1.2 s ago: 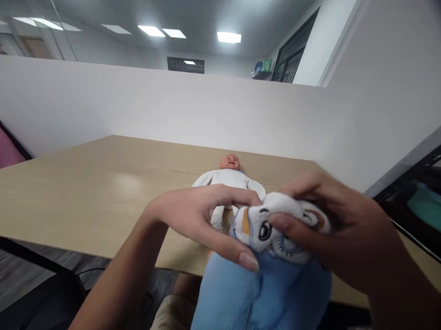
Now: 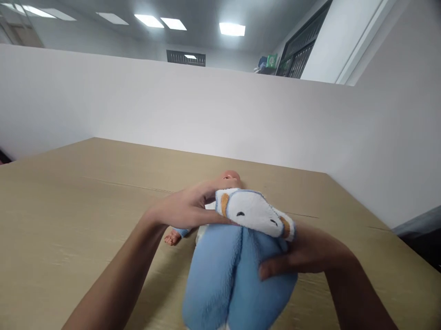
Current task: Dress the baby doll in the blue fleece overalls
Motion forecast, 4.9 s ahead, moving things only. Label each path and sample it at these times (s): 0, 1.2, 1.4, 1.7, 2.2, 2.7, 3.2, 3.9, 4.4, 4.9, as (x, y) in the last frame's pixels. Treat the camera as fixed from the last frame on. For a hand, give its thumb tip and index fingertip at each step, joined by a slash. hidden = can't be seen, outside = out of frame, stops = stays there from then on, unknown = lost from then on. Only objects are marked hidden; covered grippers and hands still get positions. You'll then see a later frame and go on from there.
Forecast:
blue fleece overalls: (241, 252) (252, 251) (256, 252) (257, 250) (251, 241) (238, 309) (221, 319) (214, 317) outside (213, 318)
left hand: (238, 226)/(240, 214) (238, 221)/(243, 214) (219, 255)/(214, 233) (234, 218)/(239, 221) (209, 271)/(214, 241) outside/(233, 288) (198, 325)/(200, 285) (195, 314)/(197, 278) outside (190, 319)/(189, 287)

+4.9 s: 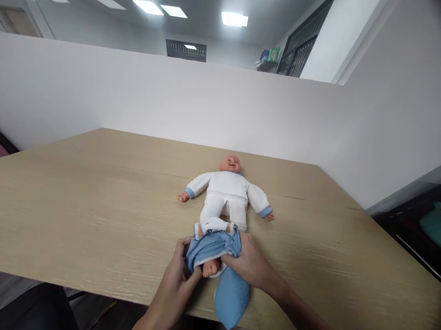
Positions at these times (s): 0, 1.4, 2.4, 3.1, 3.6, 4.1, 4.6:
blue fleece overalls: (219, 257) (231, 243) (238, 239) (240, 240) (236, 233) (234, 228) (233, 256)
left hand: (203, 256)/(200, 240) (232, 225)/(230, 217) (229, 239)/(239, 231) (233, 233)/(241, 230) (233, 238)/(243, 232) (245, 223)/(254, 220) (240, 251)/(245, 244)
right hand: (223, 252)/(218, 242) (245, 237)/(237, 226) (254, 222)/(242, 215) (256, 234)/(240, 232) (258, 227)/(250, 233) (258, 220)/(249, 211) (241, 273)/(239, 258)

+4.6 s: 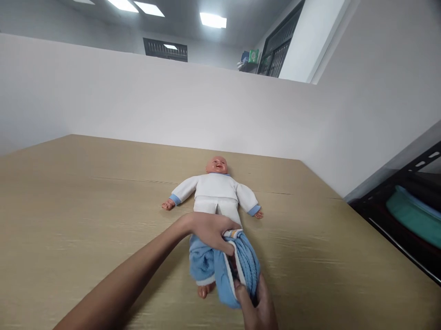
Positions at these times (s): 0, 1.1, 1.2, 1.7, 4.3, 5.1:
baby doll in white outfit: (216, 200) (216, 200) (216, 200) (216, 200) (210, 207) (211, 208)
blue fleece overalls: (225, 262) (226, 256) (223, 246) (218, 249) (210, 223) (210, 223)
left hand: (231, 257)/(236, 248) (223, 259)/(230, 237) (220, 251)/(222, 242) (210, 248)/(208, 234) (192, 196)/(195, 199) (193, 199)/(199, 196)
right hand: (234, 279)/(231, 262) (241, 258)/(246, 239) (241, 248)/(239, 240) (239, 228)/(240, 231) (235, 198)/(228, 195) unknown

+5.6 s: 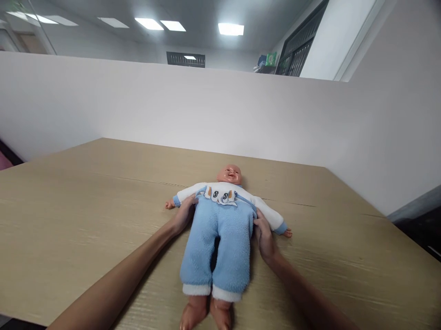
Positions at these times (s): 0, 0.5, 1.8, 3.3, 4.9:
right hand: (253, 217)/(249, 211) (250, 211)/(249, 211) (194, 183)/(193, 177) (216, 191)/(218, 191) (223, 187)/(224, 187)

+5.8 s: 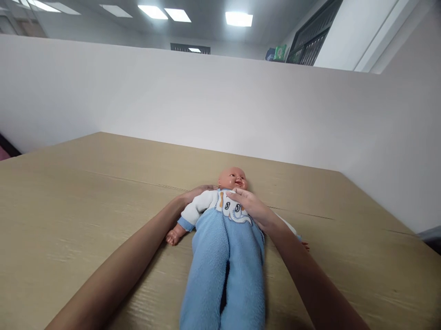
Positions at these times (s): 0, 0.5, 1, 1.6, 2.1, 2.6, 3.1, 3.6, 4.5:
right hand: (225, 193)/(231, 200) (238, 206)/(244, 200) (288, 248)/(287, 227) (268, 212)/(275, 204) (261, 223)/(255, 221) (265, 211)/(264, 214) unknown

